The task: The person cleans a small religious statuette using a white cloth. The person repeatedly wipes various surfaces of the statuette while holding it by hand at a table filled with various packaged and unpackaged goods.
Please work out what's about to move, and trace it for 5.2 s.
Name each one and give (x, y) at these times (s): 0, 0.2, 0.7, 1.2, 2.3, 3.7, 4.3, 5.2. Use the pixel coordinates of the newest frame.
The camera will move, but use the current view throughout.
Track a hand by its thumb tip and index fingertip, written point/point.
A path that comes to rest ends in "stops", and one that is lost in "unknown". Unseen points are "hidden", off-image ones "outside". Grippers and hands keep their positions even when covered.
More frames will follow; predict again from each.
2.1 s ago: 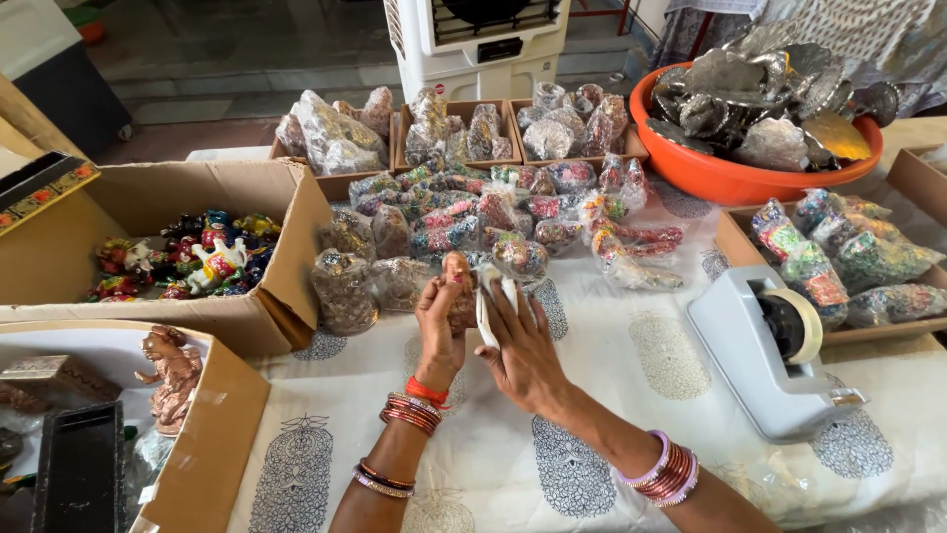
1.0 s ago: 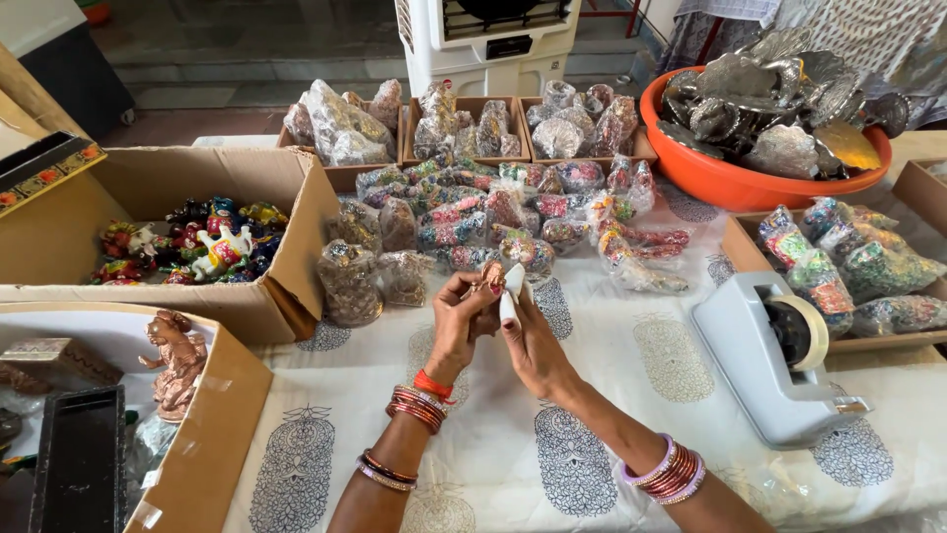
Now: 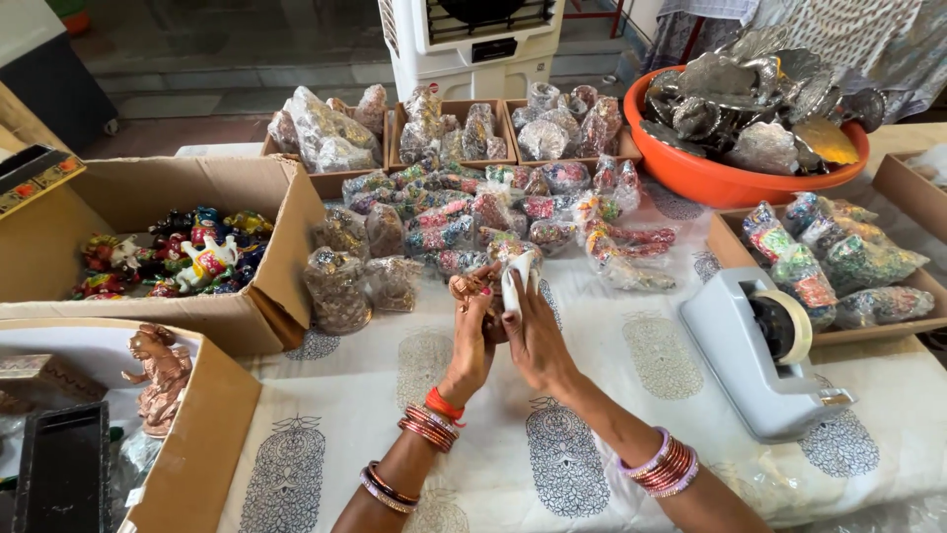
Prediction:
small copper-colored statuette: (479, 290) (460, 287) (462, 286) (453, 288) (467, 284) (488, 291) (479, 294) (503, 302)
white cloth: (515, 283) (486, 312) (478, 315) (473, 313) (472, 315) (528, 285) (514, 294) (530, 284)
left hand: (481, 292)/(486, 268) (461, 286)/(470, 265) (473, 293)/(477, 278) (452, 282)/(467, 267) (437, 285)/(479, 269) (497, 301)/(493, 275) (499, 310)/(487, 272) (515, 315)/(497, 277)
right hand: (504, 312)/(516, 269) (469, 359)/(490, 299) (467, 357)/(494, 295) (460, 364)/(485, 298) (468, 371)/(481, 297) (533, 320)/(550, 266) (527, 322)/(546, 275) (550, 274)/(519, 283)

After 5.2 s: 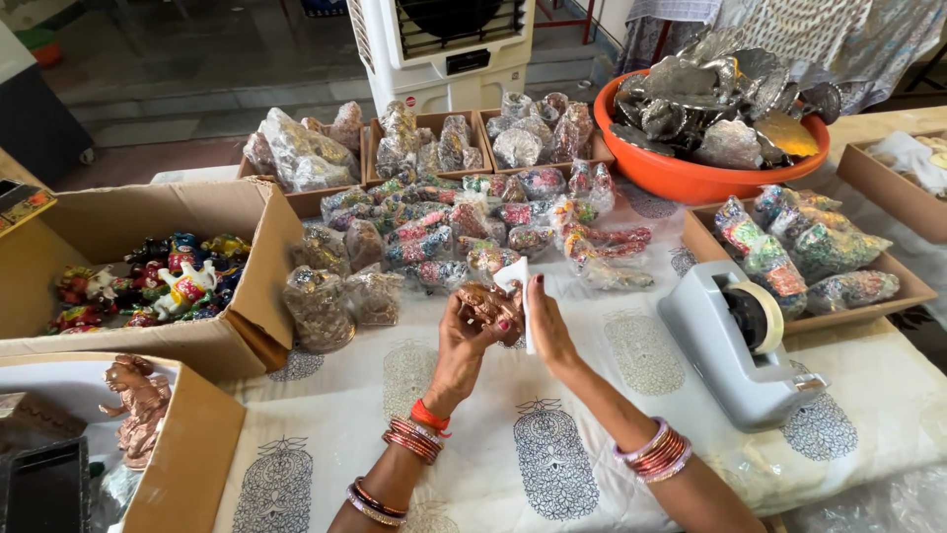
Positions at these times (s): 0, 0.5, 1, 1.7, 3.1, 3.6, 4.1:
small copper-colored statuette: (490, 311) (496, 309) (491, 311) (484, 298) (461, 353) (476, 354) (475, 361)
white cloth: (516, 292) (520, 293) (513, 284) (523, 294) (462, 313) (475, 308) (477, 312)
left hand: (502, 323)/(483, 286) (503, 324)/(484, 289) (504, 325)/(485, 293) (483, 314)/(461, 277) (466, 318)/(485, 322) (475, 312)/(485, 294) (481, 316)/(494, 298)
right hand: (535, 280)/(506, 292) (539, 281)/(510, 298) (528, 295)/(515, 277) (541, 301)/(509, 295) (478, 345)/(457, 307) (485, 337)/(474, 293) (489, 341)/(471, 297)

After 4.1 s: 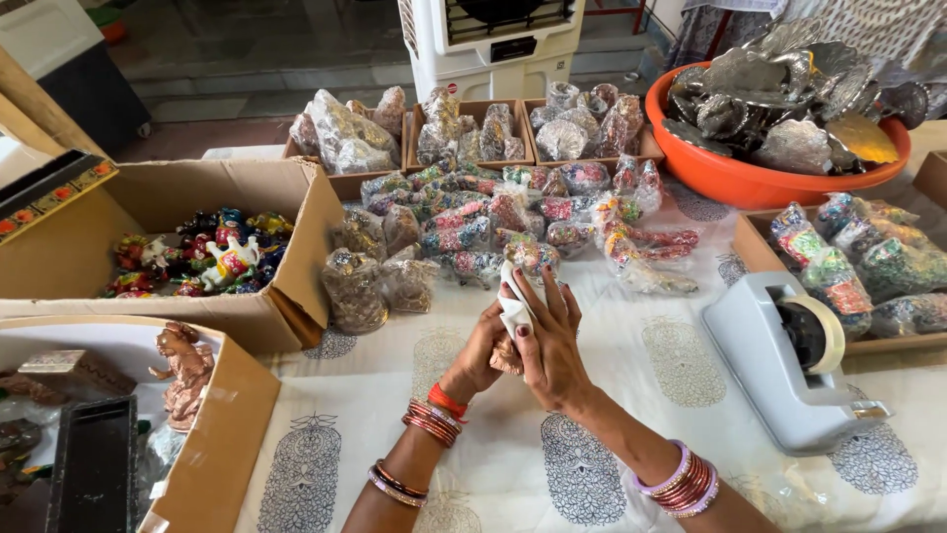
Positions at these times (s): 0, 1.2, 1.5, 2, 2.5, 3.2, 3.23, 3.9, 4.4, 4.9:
small copper-colored statuette: (505, 349) (504, 338) (485, 316) (482, 299) (483, 308) (490, 336) (499, 342) (510, 334) (512, 328) (494, 319)
white cloth: (512, 301) (530, 283) (496, 317) (481, 330) (485, 331) (505, 310) (512, 316) (531, 293) (531, 287) (521, 299)
left hand: (513, 305)/(527, 288) (506, 303)/(526, 301) (480, 291)/(502, 287) (442, 273)/(502, 281) (446, 278)/(499, 288) (474, 283)/(517, 291) (482, 286)/(522, 297) (495, 297)/(525, 309) (499, 296)/(525, 297) (485, 295)/(510, 291)
right hand: (523, 330)/(507, 285) (538, 307)/(536, 263) (500, 341)/(491, 295) (490, 355)/(477, 315) (496, 351)/(489, 311) (503, 336)/(497, 292) (513, 325)/(509, 282) (540, 290)/(548, 243) (528, 309)/(547, 254) (510, 327)/(536, 268)

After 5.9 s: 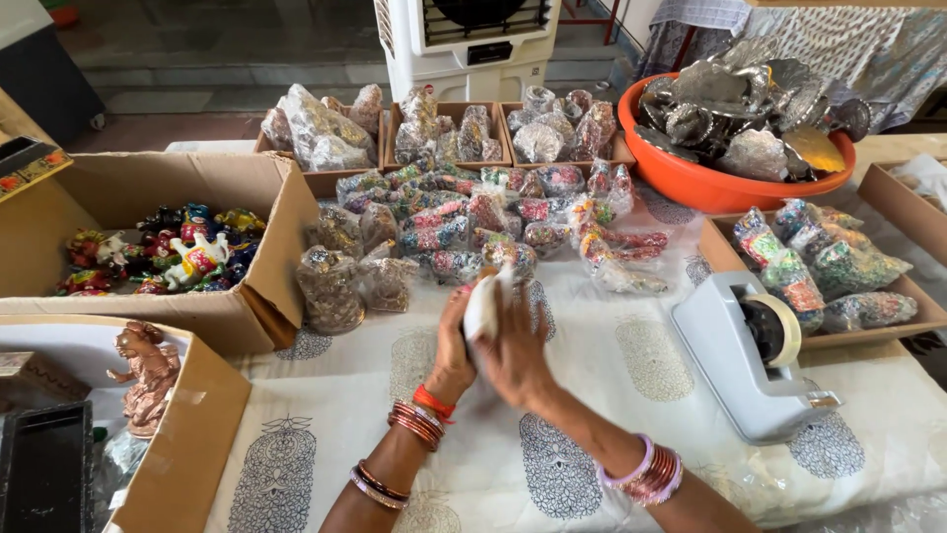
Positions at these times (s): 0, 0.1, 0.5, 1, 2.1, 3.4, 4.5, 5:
small copper-colored statuette: (476, 303) (483, 322) (470, 292) (463, 288) (468, 289) (493, 310) (471, 311) (469, 314)
white cloth: (482, 309) (508, 287) (473, 323) (465, 324) (475, 318) (508, 317) (498, 324) (493, 317)
left hand: (467, 290)/(483, 289) (478, 295)/(490, 291) (463, 289)/(473, 287) (456, 284)/(466, 283) (466, 291)/(466, 276) (475, 302)/(469, 294) (453, 298)/(450, 289) (453, 307)/(458, 303)
right hand: (474, 342)/(491, 288) (493, 323)/(516, 274) (468, 346)/(475, 296) (465, 353)/(470, 304) (466, 352)/(481, 302) (513, 316)/(492, 316) (496, 325)/(487, 312) (489, 341)/(483, 309)

